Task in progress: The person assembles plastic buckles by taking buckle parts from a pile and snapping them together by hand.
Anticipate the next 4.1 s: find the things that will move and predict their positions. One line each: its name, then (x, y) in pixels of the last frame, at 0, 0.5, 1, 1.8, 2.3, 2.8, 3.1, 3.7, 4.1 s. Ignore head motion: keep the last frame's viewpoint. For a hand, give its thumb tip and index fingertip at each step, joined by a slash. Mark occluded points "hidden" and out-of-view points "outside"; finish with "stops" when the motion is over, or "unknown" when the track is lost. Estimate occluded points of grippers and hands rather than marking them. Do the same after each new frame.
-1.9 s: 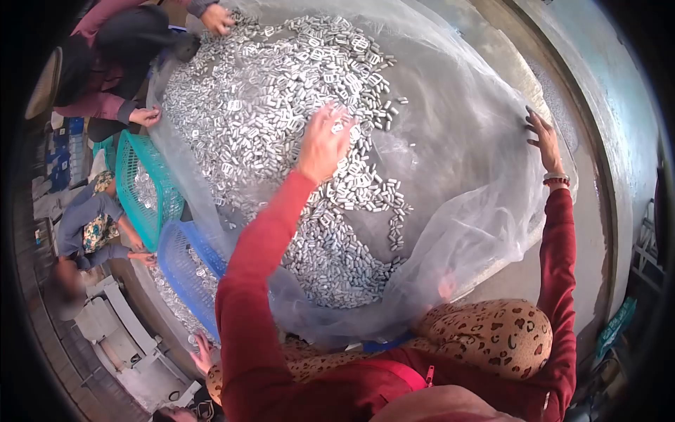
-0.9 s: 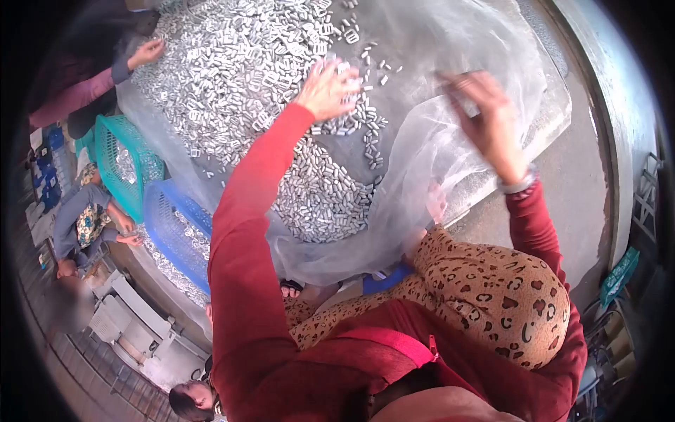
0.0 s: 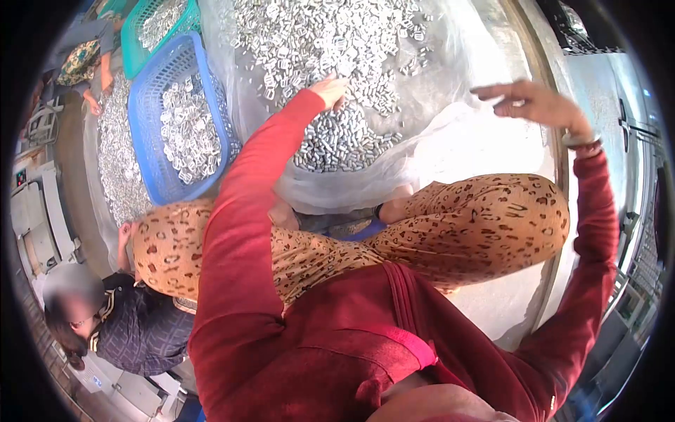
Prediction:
pile of silver buckles and grey pellets: (337, 58) (309, 92) stops
handful of silver buckles: hidden hidden hidden (309, 87) (307, 107) (309, 109) (313, 104) (289, 99) (317, 93)
handful of silver buckles: hidden hidden hidden (338, 91) (369, 85) (351, 113) (363, 104) (349, 99) (349, 102)
left hand: (332, 104)/(336, 105) (311, 89)/(310, 77) (311, 89)/(314, 88) (321, 87)/(320, 76) (309, 104)/(317, 106) (313, 104)/(312, 108) (321, 105)/(307, 104) (286, 88)/(294, 88) (328, 96)/(324, 88)
right hand: (496, 112)/(475, 87) (347, 90)/(355, 62) (340, 91)/(341, 90) (334, 91)/(330, 86) (371, 78)/(362, 76) (342, 115)/(354, 112) (362, 89)/(358, 96) (342, 88)/(338, 89) (343, 98)/(336, 91)

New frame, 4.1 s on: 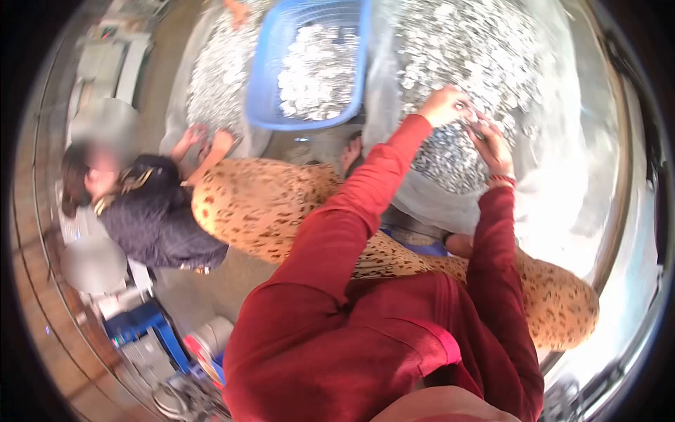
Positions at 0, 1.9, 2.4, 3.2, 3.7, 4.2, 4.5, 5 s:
handful of silver buckles: (461, 107) (455, 89) (395, 63) hidden hidden hidden hidden hidden
handful of silver buckles: (480, 131) (472, 95) hidden hidden hidden hidden hidden hidden
handful of silver buckles: hidden hidden hidden hidden (429, 105) (418, 106) (416, 127) (426, 112)
left hand: (470, 115)/(468, 106) (451, 82)/(455, 88) (371, 61)/(388, 53) (437, 114)/(440, 101) (435, 104)/(436, 100) (427, 94)/(423, 104) (424, 134)/(413, 128) (433, 122)/(430, 116)
right hand: (478, 125)/(473, 114) (466, 87)/(463, 84) (439, 57)/(431, 43) (462, 127)/(460, 110) (463, 114)/(461, 117) (475, 116)/(473, 102) (480, 121)/(473, 114) (503, 113)/(476, 102)

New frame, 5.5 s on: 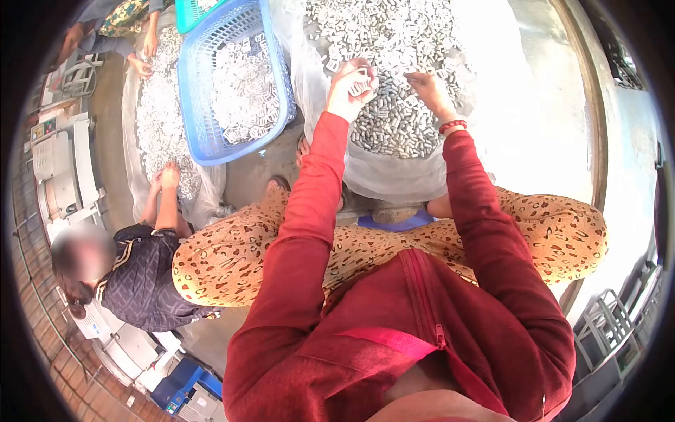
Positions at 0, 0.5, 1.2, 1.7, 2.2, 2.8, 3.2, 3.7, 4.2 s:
handful of silver buckles: (360, 83) (383, 75) (368, 86) (234, 56) hidden hidden hidden hidden hidden
handful of silver buckles: hidden hidden hidden hidden hidden (366, 83) (348, 72) (372, 72) hidden
handful of silver buckles: hidden hidden hidden hidden (431, 87) (429, 86) (407, 78) (423, 98) (443, 91)
left hand: (367, 74)/(366, 68) (392, 80)/(387, 70) (365, 68)/(381, 69) (222, 45)/(226, 37) (379, 111)/(383, 103) (372, 79)/(364, 80) (347, 57)/(357, 62) (383, 72)/(378, 75) (401, 76)/(396, 69)
right hand: (409, 80)/(406, 70) (400, 69)/(394, 65) (405, 70)/(402, 64) (408, 98)/(411, 84) (423, 79)/(417, 77) (432, 72)/(427, 76) (401, 82)/(406, 79) (415, 101)/(416, 95) (447, 84)/(443, 82)

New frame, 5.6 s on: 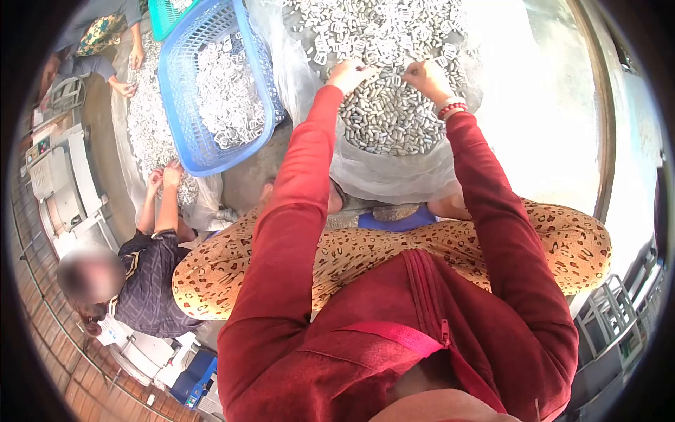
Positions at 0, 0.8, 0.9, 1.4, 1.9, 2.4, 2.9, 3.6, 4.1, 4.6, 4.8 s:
handful of silver buckles: hidden hidden hidden (353, 69) (364, 81) (348, 37) (372, 54) (372, 69) (363, 85) (347, 81) (331, 74)
handful of silver buckles: (412, 73) (428, 69) (431, 68) (445, 65) (440, 58) (441, 64) (416, 46) (410, 60) (412, 75) (423, 61) (424, 47)
left hand: (370, 74)/(362, 72) (372, 70)/(361, 59) (375, 68)/(366, 59) (355, 48)/(368, 47) (370, 60)/(377, 66) (340, 13)/(359, 19) (377, 53)/(374, 48) (387, 68)/(385, 60) (374, 73)/(378, 66) (342, 58)/(352, 53) (308, 55)/(324, 42)
right hand: (405, 80)/(406, 71) (381, 61)/(387, 55) (387, 72)/(392, 66) (450, 40)/(432, 43) (437, 59)/(439, 53) (439, 56)/(434, 49) (406, 43)/(412, 45) (403, 52)/(403, 49) (398, 68)/(390, 61) (411, 48)/(401, 41) (427, 24)/(415, 25)

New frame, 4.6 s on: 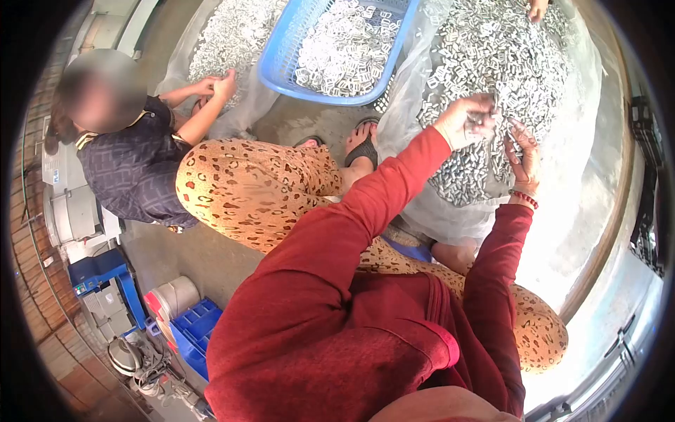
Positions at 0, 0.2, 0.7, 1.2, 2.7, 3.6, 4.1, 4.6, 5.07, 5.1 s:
handful of silver buckles: (478, 119) (467, 105) (429, 66) hidden hidden hidden hidden hidden hidden hidden
handful of silver buckles: hidden hidden hidden hidden hidden (476, 111) (465, 102) (451, 93) (458, 105) (460, 101)
handful of silver buckles: hidden hidden hidden hidden hidden (513, 150) (482, 127) (509, 146) (473, 146) (479, 150)
left hand: (488, 103)/(495, 106) (466, 81)/(480, 82) (415, 50)/(429, 45) (432, 40)/(436, 33) (466, 128)/(469, 116) (481, 118)/(477, 116) (462, 86)/(453, 81) (464, 81)/(462, 85) (467, 99)/(465, 96) (467, 97)/(466, 95)
right hand: (517, 132)/(512, 122) (536, 125)/(528, 120) (498, 100)/(502, 85) (466, 108)/(473, 82) (467, 136)/(476, 136) (519, 143)/(515, 136) (474, 123)/(481, 128) (517, 134)/(503, 128) (471, 136)/(470, 133) (478, 137)/(475, 134)

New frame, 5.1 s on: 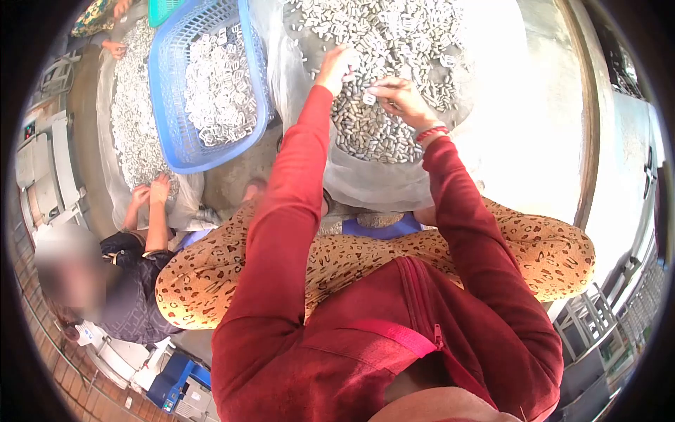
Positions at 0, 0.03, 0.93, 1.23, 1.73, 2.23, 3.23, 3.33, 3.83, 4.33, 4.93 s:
pile of silver buckles and grey pellets: (382, 51) (382, 51) (382, 51) (382, 51) (382, 51) (382, 51) (398, 43) (397, 45) (387, 83) stops
handful of silver buckles: (349, 68) (346, 64) (330, 46) (340, 58) (358, 81) (198, 67) hidden hidden hidden hidden hidden
handful of silver buckles: (388, 99) (396, 101) (439, 64) (421, 76) (368, 71) hidden hidden hidden hidden hidden hidden
left hand: (354, 56)/(351, 54) (350, 55)/(348, 53) (331, 27)/(337, 27) (355, 50)/(338, 48) (320, 68)/(354, 57) (177, 70)/(184, 57) outside (355, 4)/(344, 2) (366, 51)/(371, 50) (359, 71)/(359, 66) (381, 93)/(365, 90)
right hand: (379, 91)/(377, 88) (386, 89)/(382, 87) (433, 64)/(433, 59) (411, 62)/(403, 58) (368, 58)/(354, 52) (392, 28)/(379, 17) (460, 9)/(464, 4) (451, 12)/(463, 9) (402, 64)/(397, 57) (401, 85)/(403, 76) (424, 89)/(418, 80)

